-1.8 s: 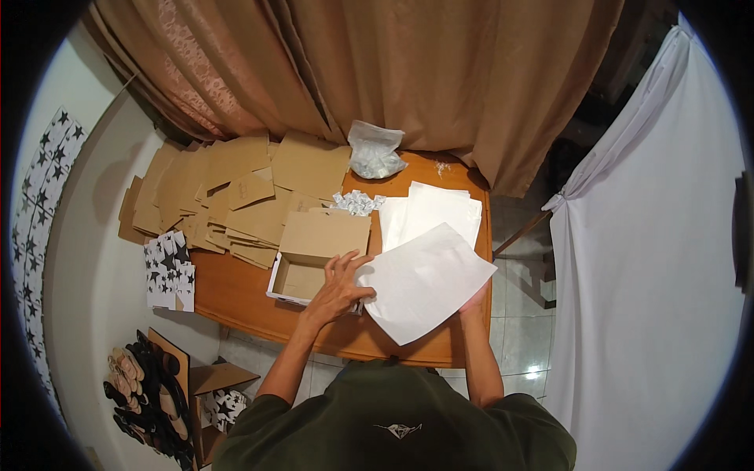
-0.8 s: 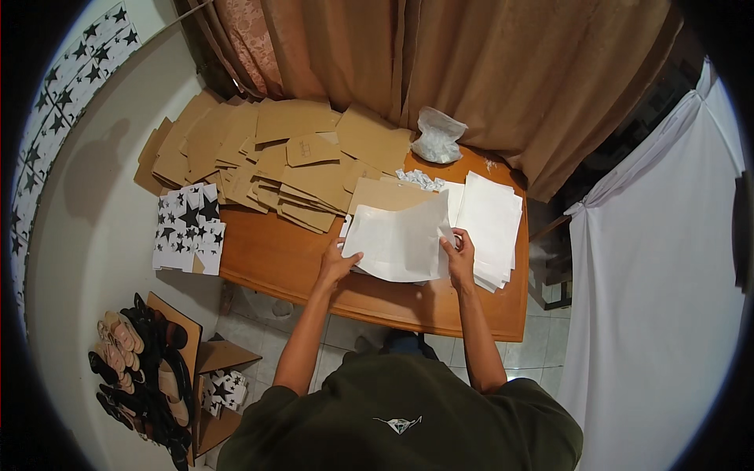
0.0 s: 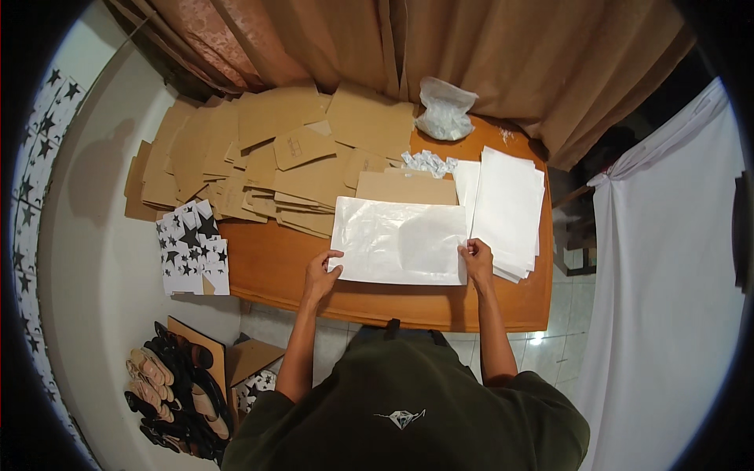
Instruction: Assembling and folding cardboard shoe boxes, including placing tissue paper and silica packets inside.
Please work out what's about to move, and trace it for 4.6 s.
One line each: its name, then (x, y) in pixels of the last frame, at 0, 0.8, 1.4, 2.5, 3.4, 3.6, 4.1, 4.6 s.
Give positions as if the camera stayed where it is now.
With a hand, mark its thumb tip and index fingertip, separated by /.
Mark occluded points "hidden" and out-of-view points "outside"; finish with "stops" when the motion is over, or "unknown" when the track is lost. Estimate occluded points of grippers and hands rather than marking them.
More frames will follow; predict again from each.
star-patterned cardboard shoe box: (406, 195) (406, 195) (406, 195) (404, 226) (355, 236) (354, 239) (351, 234) (351, 234)
white tissue paper sheet: (399, 243) (402, 246) (401, 259) (400, 255) (359, 264) (360, 266) stops
left hand: (341, 267)/(341, 256) (378, 272)/(383, 248) (380, 264)/(394, 240) (356, 234)/(355, 226) (313, 275)/(311, 267) (313, 277)/(310, 270) (380, 228)/(377, 217) (419, 200)/(415, 196)
right hand: (459, 246)/(465, 245) (416, 274)/(412, 247) (420, 259)/(411, 243) (450, 249)/(457, 232) (408, 248)/(413, 232) (406, 248)/(412, 233) (425, 232)/(430, 223) (435, 214)/(438, 208)

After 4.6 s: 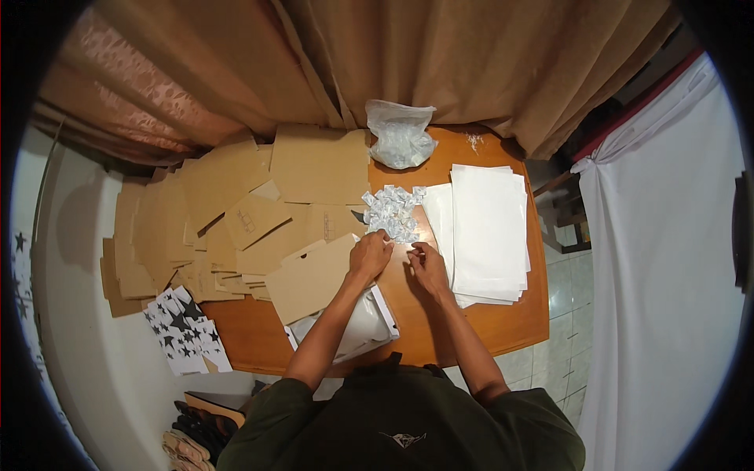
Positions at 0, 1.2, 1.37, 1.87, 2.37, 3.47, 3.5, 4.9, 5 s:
star-patterned cardboard shoe box: (329, 300) (329, 300) (329, 300) (329, 300) (330, 302) (334, 339) (335, 340) (342, 322) (343, 321)
small white silica packet: (402, 241) (400, 242) (390, 263) (346, 319) hidden hidden hidden hidden hidden
left hand: (391, 246)/(386, 240) (395, 245)/(393, 239) (383, 265)/(383, 259) (345, 327)/(340, 319) (288, 313)/(276, 304) (295, 335)/(290, 328) (299, 340)/(294, 333) (339, 348)/(341, 337) (340, 347)/(341, 336)
right hand: (412, 255)/(414, 246) (404, 246)/(407, 242) (396, 264)/(395, 258) (357, 318)/(355, 312) (361, 277)/(360, 264) (364, 291)/(374, 274) (365, 298)/(374, 281) (372, 335)/(377, 315) (372, 334)/(372, 320)

